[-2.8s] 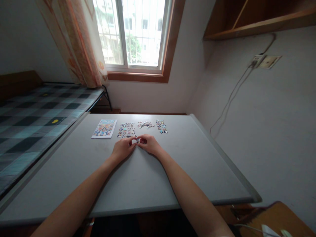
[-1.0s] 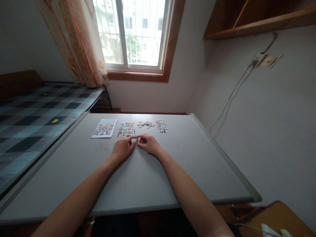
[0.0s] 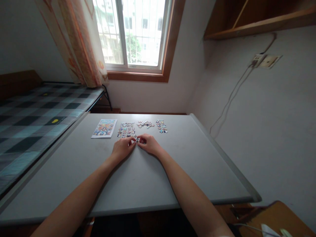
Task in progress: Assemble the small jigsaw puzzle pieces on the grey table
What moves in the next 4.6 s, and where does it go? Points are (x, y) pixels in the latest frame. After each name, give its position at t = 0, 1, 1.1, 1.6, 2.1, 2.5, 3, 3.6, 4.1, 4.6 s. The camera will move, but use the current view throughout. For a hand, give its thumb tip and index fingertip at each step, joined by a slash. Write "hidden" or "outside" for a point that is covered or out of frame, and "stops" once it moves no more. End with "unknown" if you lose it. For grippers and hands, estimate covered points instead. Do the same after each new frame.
right hand: (139, 144)/(136, 139) (138, 143)/(136, 139) (138, 143)/(136, 139) (138, 143)/(136, 139) (139, 142)/(136, 139) (139, 139)/(137, 138) stops

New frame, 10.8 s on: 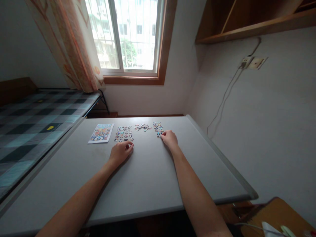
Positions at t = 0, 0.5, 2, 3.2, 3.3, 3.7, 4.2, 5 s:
left hand: (133, 145)/(132, 146) (133, 145)/(133, 147) (134, 145)/(133, 147) (133, 144)/(135, 141) (133, 145)/(135, 140) (135, 146)/(137, 141) (135, 145)/(135, 142) (134, 145)/(131, 143)
right hand: (162, 136)/(161, 137) (160, 138)/(160, 137) (139, 140)/(140, 134) (134, 142)/(135, 141) (134, 143)/(135, 139) (135, 144)/(134, 138) (136, 142)/(135, 141) (135, 141)/(135, 141)

